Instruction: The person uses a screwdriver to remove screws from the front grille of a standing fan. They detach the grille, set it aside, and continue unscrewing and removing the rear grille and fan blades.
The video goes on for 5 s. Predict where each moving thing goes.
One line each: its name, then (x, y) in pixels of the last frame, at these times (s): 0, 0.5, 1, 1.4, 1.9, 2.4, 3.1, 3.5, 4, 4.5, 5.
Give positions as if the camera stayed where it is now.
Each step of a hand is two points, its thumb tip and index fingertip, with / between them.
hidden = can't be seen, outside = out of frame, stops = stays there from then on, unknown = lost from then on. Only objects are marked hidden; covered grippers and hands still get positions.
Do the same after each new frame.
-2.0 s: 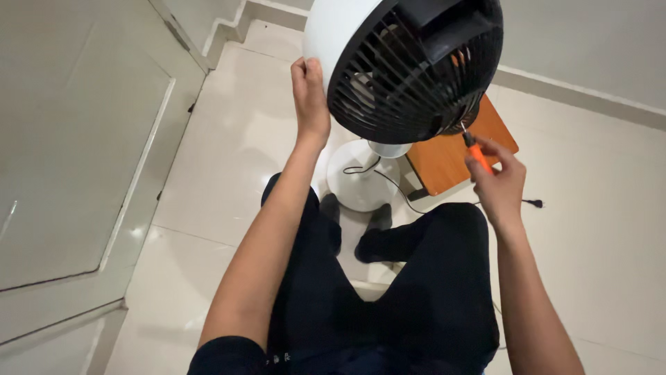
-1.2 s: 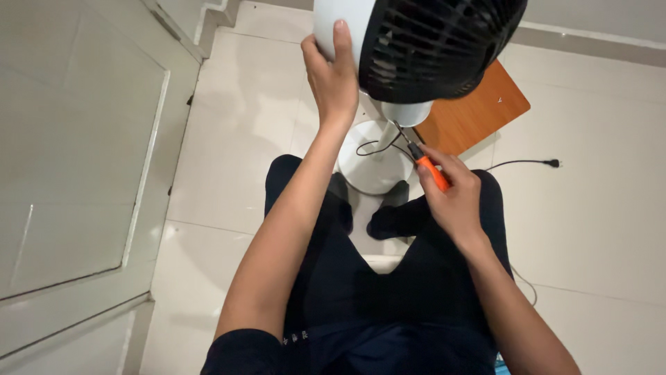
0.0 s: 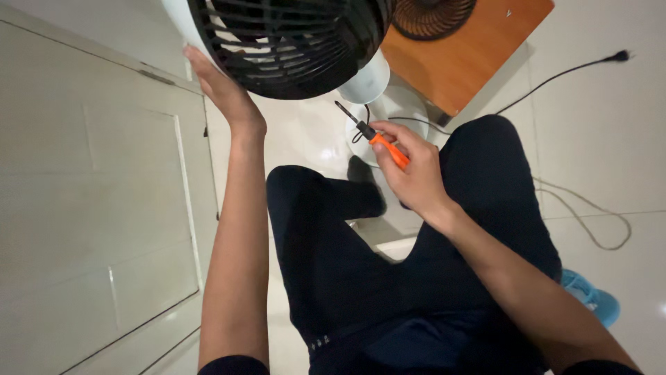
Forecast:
orange-handled screwdriver: (376, 139) (314, 122) (307, 122) (314, 118) (301, 123) (311, 130) (314, 133) (311, 128) (313, 135) (314, 127) (316, 129)
white and black standing fan: (286, 33) (289, 39) (314, 36) (313, 14) (305, 20) (302, 22) (310, 26) (309, 24) (300, 22) (314, 23) (311, 26)
left hand: (192, 61)/(211, 32) (195, 65)/(201, 35) (226, 58)/(214, 38) (243, 54)/(239, 41) (240, 60)/(238, 45) (238, 66)/(238, 49) (249, 68)/(245, 52) (249, 68)/(244, 53) (240, 70)/(228, 53) (257, 73)/(236, 59) (249, 73)/(233, 57)
right hand: (374, 144)/(370, 121) (323, 137)/(306, 102) (310, 133)/(309, 110) (318, 116)/(318, 137) (298, 134)/(304, 109) (305, 119)/(322, 148) (313, 115)/(324, 152) (299, 134)/(326, 133) (333, 131)/(323, 149) (312, 142)/(328, 142) (325, 130)/(332, 153)

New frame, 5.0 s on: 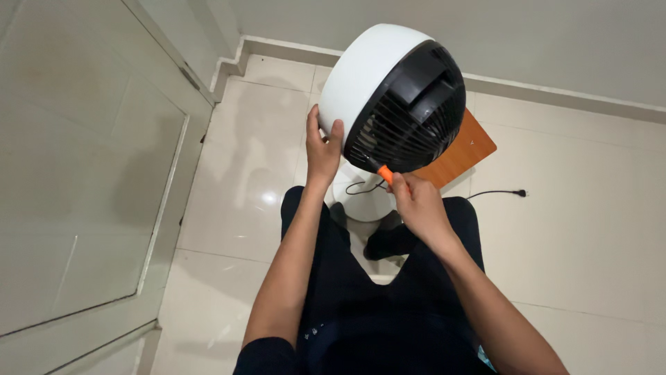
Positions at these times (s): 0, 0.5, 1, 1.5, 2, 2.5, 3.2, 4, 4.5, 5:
left hand: (340, 120)/(319, 102) (336, 121)/(318, 103) (332, 118)/(316, 99) (329, 115)/(314, 97) (327, 122)/(310, 106) (356, 141)/(313, 101) (357, 143)/(314, 102) (350, 143)/(310, 105) stops
right hand: (396, 176)/(390, 192) (382, 184)/(389, 167) (386, 178)/(387, 177) (395, 171)/(392, 171) (391, 179)/(389, 173) (385, 178)/(388, 175) (387, 177)/(394, 167) (385, 184)/(387, 166) (384, 172)/(384, 172) (375, 179)/(385, 163)

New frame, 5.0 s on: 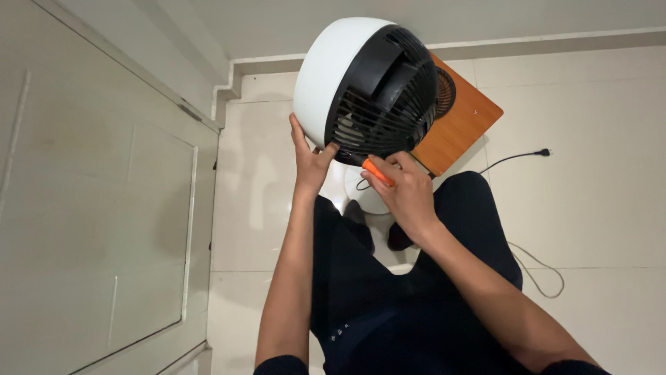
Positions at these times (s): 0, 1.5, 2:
orange-handled screwdriver: (369, 166) (378, 161) (381, 158)
left hand: (338, 142)/(292, 113) (337, 135)/(309, 99) (337, 137)/(319, 106)
right hand: (364, 176)/(372, 158) (374, 170)/(384, 163) (379, 166)/(383, 156)

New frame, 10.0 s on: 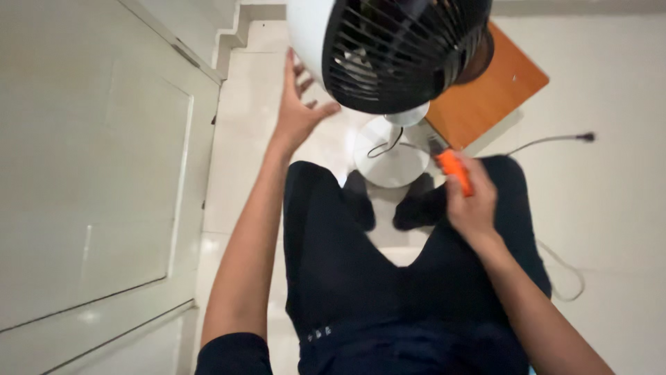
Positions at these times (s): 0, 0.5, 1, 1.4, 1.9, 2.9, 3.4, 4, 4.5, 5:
orange-handled screwdriver: (446, 159) (512, 2) outside outside (496, 18) (491, 46) (470, 20) (448, 22) outside outside
white and black standing fan: (390, 44) (382, 23) (376, 29) (381, 43) (382, 38) (366, 26) (365, 33) (362, 39) (364, 41) (358, 47)
left hand: (344, 107)/(289, 47) (345, 111)/(303, 57) (343, 95)/(290, 44) (348, 83)/(300, 38) (333, 104)/(282, 36) outside outside outside outside outside
right hand: (451, 170)/(455, 152) (509, 33)/(480, 24) (494, 19)/(479, 11) (490, 9)/outside (489, 38)/(475, 43) (481, 56)/(472, 56) (455, 6)/(461, 38) (435, 12)/(428, 1) outside outside

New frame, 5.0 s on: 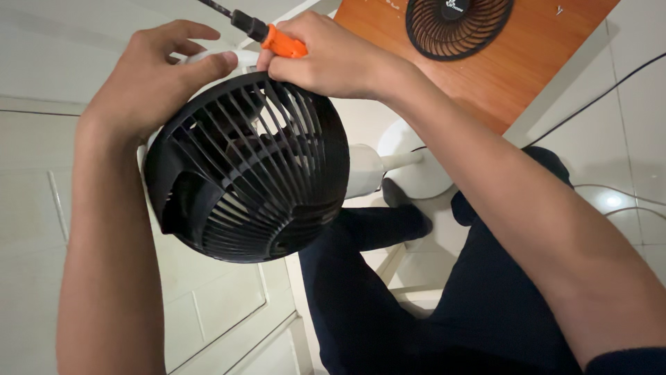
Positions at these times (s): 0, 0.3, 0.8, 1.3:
orange-handled screwdriver: (266, 35) (268, 43) (371, 95) (404, 222)
white and black standing fan: (248, 158) (245, 160) (231, 165) (256, 146)
left hand: (228, 64)/(210, 38) (224, 67)/(205, 40) (98, 93)/(83, 55) (189, 202)/(197, 159)
right hand: (272, 71)/(265, 70) (266, 72)/(266, 67) (353, 102)/(341, 100) (364, 203)/(365, 187)

